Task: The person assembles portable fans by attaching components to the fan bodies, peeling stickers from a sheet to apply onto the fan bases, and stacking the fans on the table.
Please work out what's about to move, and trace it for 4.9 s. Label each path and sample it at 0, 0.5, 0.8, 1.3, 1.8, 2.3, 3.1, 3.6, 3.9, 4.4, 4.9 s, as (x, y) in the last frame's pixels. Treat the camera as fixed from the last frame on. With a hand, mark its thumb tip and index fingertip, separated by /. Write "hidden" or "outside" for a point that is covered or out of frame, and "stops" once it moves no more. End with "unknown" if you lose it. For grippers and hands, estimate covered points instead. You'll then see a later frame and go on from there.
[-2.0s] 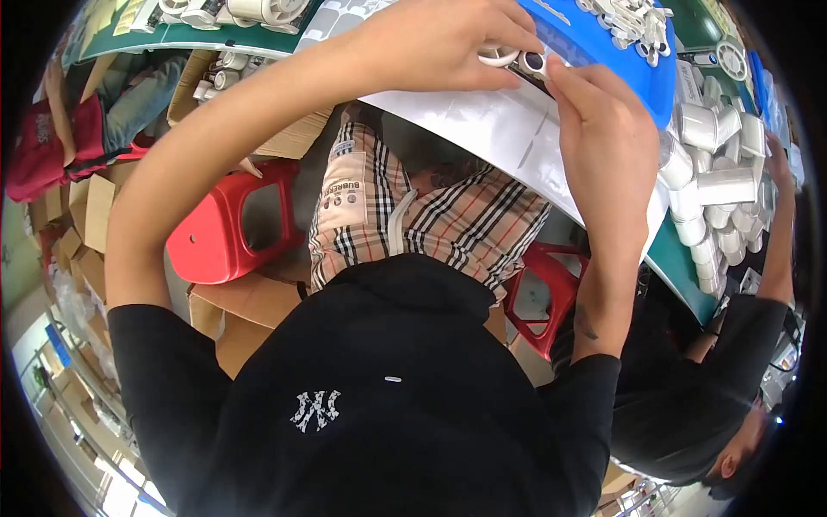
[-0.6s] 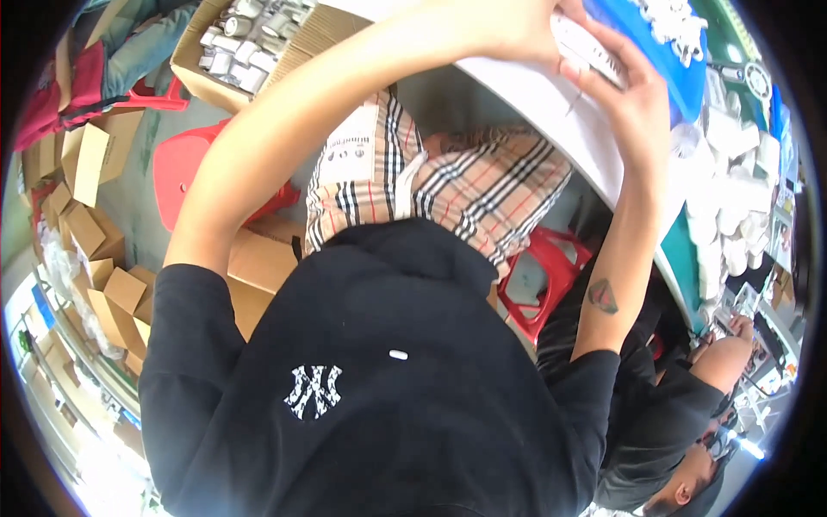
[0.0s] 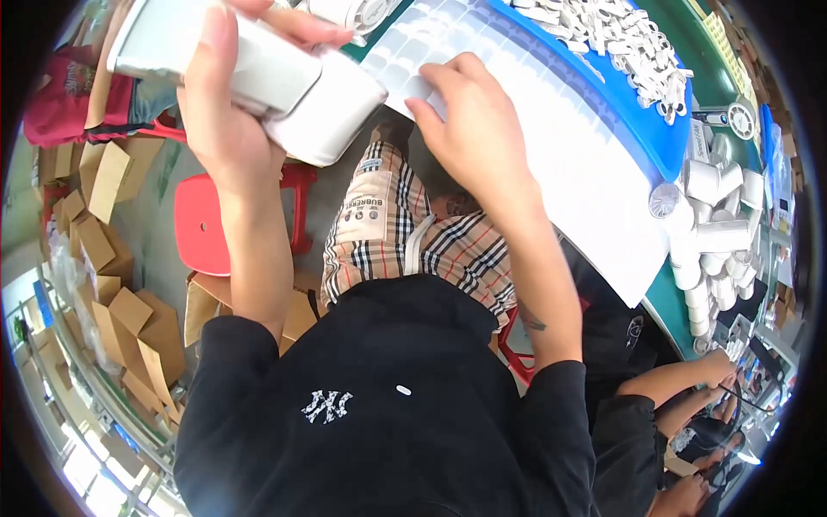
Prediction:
white portable fan: (246, 78) (311, 75) (348, 71) (482, 85) (505, 75) (565, 156) stops
gray base sticker: hidden hidden hidden (404, 83) (669, 160) (630, 190) (618, 187) (615, 184) (612, 181) (607, 176) (585, 168)
left hand: (185, 50)/outside (206, 77)/(261, 28) (219, 78)/(262, 31) (198, 68)/(274, 12) (576, 135)/(601, 63) (590, 201)/(605, 159) (597, 206)/(602, 160) (595, 205)/(605, 157) (592, 202)/(602, 155) (590, 203)/(602, 154) (574, 196)/(594, 156)
right hand: (423, 102)/(432, 81) (414, 98)/(422, 80) (421, 105)/(424, 82) (414, 92)/(418, 81) (674, 168)/(707, 150) (633, 201)/(681, 156) (617, 201)/(670, 155) (617, 197)/(667, 148) (615, 193)/(665, 148) (612, 187)/(664, 145) (613, 153)/(613, 119)

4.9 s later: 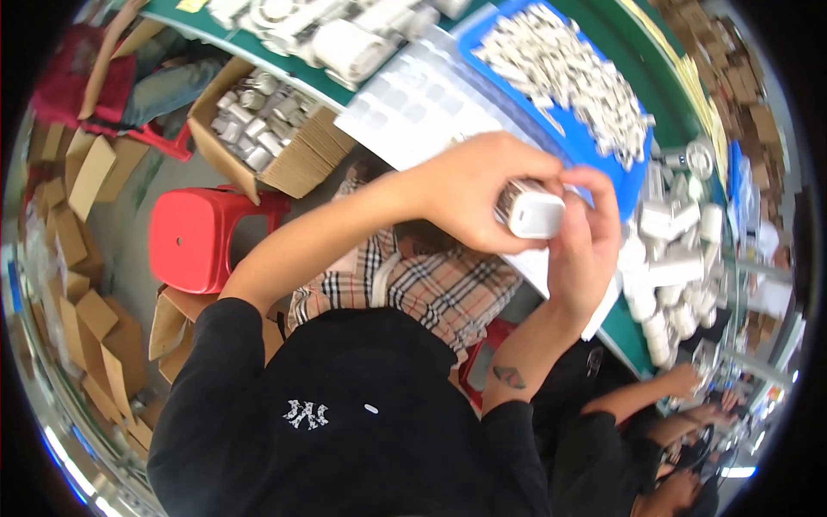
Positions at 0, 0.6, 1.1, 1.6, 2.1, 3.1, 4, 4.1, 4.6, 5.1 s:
white portable fan: (527, 209) outside outside outside outside outside stops
white portable fan: hidden hidden hidden hidden hidden (710, 230) (547, 181) (554, 187) stops
white plastic button panel: hidden hidden hidden hidden hidden hidden hidden hidden (564, 46) (614, 185)
right hand: (565, 204)/(568, 174) (549, 216)/(551, 199) (548, 226)/(547, 218) (546, 242)/(549, 232) (529, 230)/(525, 220) (682, 224)/(688, 216) (536, 205)/(550, 174) (546, 202)/(562, 167) (561, 196)/(578, 168) (632, 189)/(596, 159)

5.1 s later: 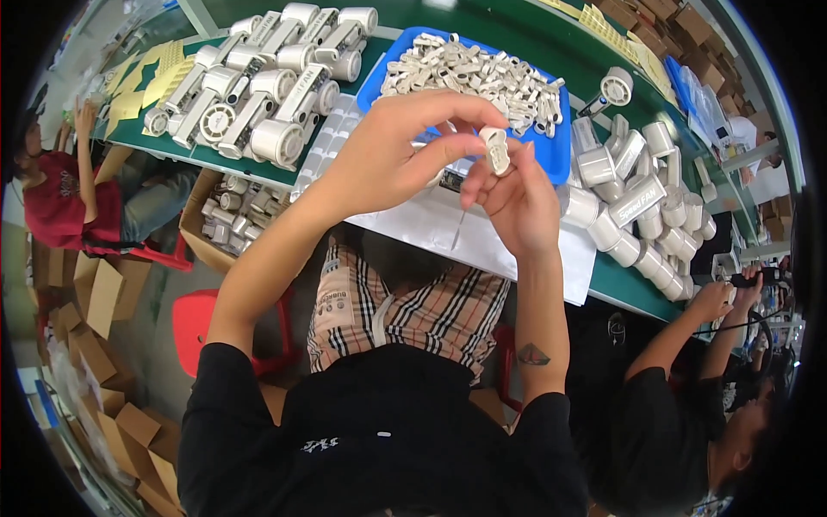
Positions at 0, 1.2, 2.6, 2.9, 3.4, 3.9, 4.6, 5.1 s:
white portable fan: (452, 180) (459, 189) (454, 176) (459, 172) (456, 175) (456, 186) (470, 186) (476, 191)
white plastic button panel: (496, 150) (458, 171) (480, 176) (464, 186) (467, 171) (465, 178) hidden hidden
left hand: (470, 146)/(497, 124) (438, 195)/(475, 147) (445, 186)/(460, 153) (448, 186)/(461, 154) (449, 185)/(458, 156) (445, 190)/(453, 168) (457, 187)/(457, 155) (462, 195)/(462, 163)
right hand: (525, 145)/(479, 138) (464, 184)/(461, 161) (487, 186)/(482, 168) (470, 195)/(459, 175) (473, 180)/(473, 164) (471, 184)/(469, 168) (466, 202)/(473, 169) (468, 209)/(475, 175)

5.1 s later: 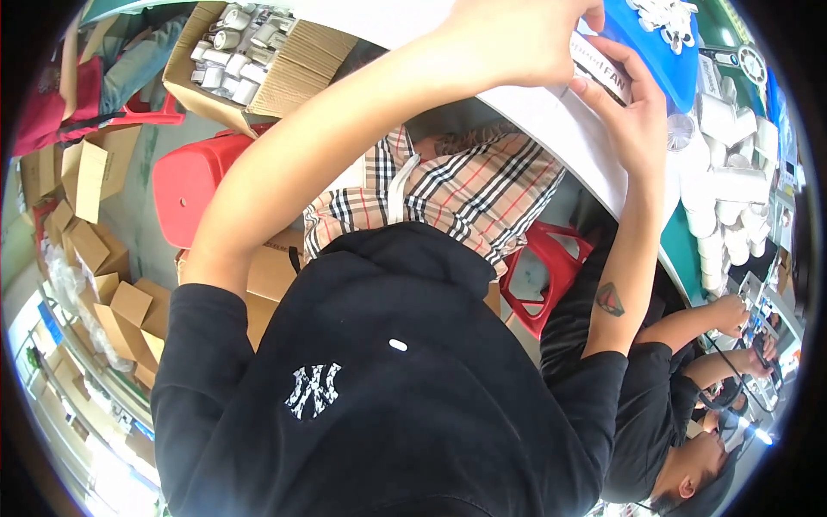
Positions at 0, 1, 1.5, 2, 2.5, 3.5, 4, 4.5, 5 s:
white portable fan: (594, 65) (250, 23) (363, 28) (345, 11) (554, 6) (566, 37) (566, 41) outside hidden
gray base sticker: hidden hidden hidden outside (699, 74) (623, 38) (619, 41) outside hidden
left hand: (579, 61)/(588, 21) outside (396, 37)/outside outside (593, 49)/(595, 7) (593, 79)/(595, 32) (589, 80)/(591, 35) outside unknown
right hand: (570, 81)/(584, 44) outside outside outside (705, 78)/(736, 59) (628, 52)/(675, 4) (617, 48)/(672, 2) (653, 39)/(631, 9) (581, 76)/(581, 57)

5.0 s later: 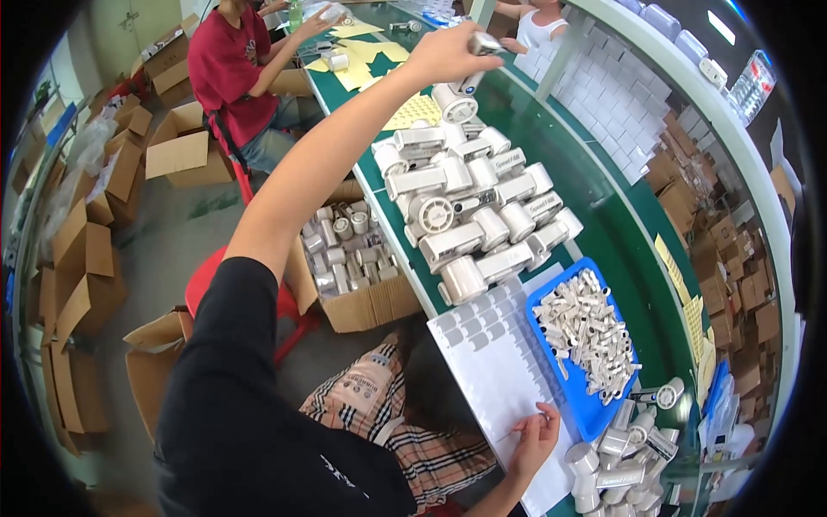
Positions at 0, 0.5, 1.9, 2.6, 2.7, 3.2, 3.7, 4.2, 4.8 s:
white portable fan: (465, 80) (475, 113) hidden hidden hidden hidden hidden hidden hidden
white portable fan: hidden hidden (624, 460) (561, 490) (532, 475) (530, 390) (530, 398) stops
white plastic button panel: hidden hidden hidden hidden hidden hidden (613, 387) (540, 400) (536, 402)
left hand: (500, 68)/(473, 42) (475, 111)/(464, 89) (501, 210)/(512, 210) (504, 455)/(544, 425) (510, 462)/(544, 436) (513, 391)/(533, 364) (510, 398)/(539, 379) (513, 400)/(534, 384) (516, 398)/(535, 388)
right hand: (533, 415)/(538, 404) (534, 419)/(534, 412) (629, 453)/(650, 458) outside/(573, 510) (530, 507)/(552, 502) (601, 384)/(604, 370) (605, 388)/(607, 381) (538, 408)/(546, 398) (536, 415)/(540, 407)

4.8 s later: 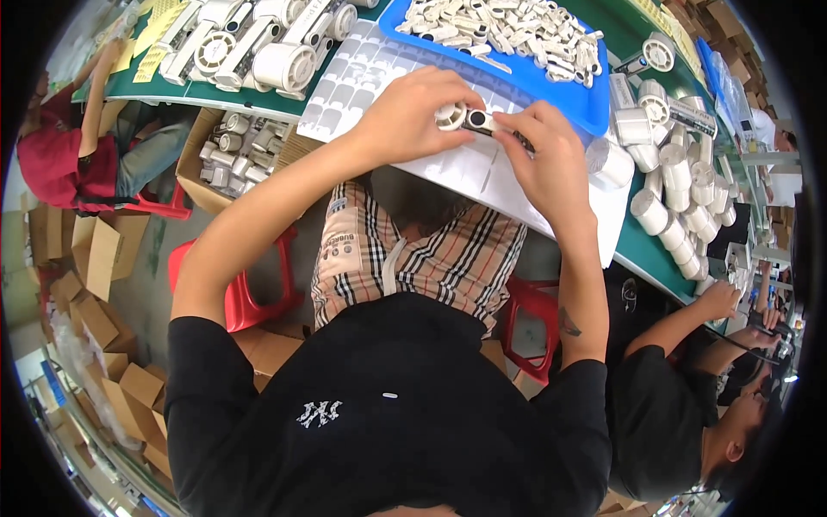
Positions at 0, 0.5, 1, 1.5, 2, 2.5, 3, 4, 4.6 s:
white portable fan: (478, 127) (477, 124) (473, 119) (473, 124) (451, 142) (490, 134) (480, 124) (498, 133) (487, 124)
white plastic button panel: (488, 121) (488, 118) (486, 113) hidden hidden hidden (498, 134) (570, 116) (521, 115)
left hand: (464, 134)/(473, 106) (469, 129)/(480, 103) (461, 128)/(474, 104) (450, 146)/(444, 118) (439, 157)/(448, 112) (475, 148)/(478, 96) (470, 145)/(478, 90) (477, 133)/(485, 93) (477, 133)/(489, 90)
right hand: (503, 138)/(500, 124) (510, 130)/(507, 120) (509, 125)/(509, 121) (475, 153)/(477, 109) (457, 160)/(463, 118) (488, 153)/(493, 108) (474, 155)/(507, 127) (530, 121)/(569, 125) (511, 122)/(523, 102)

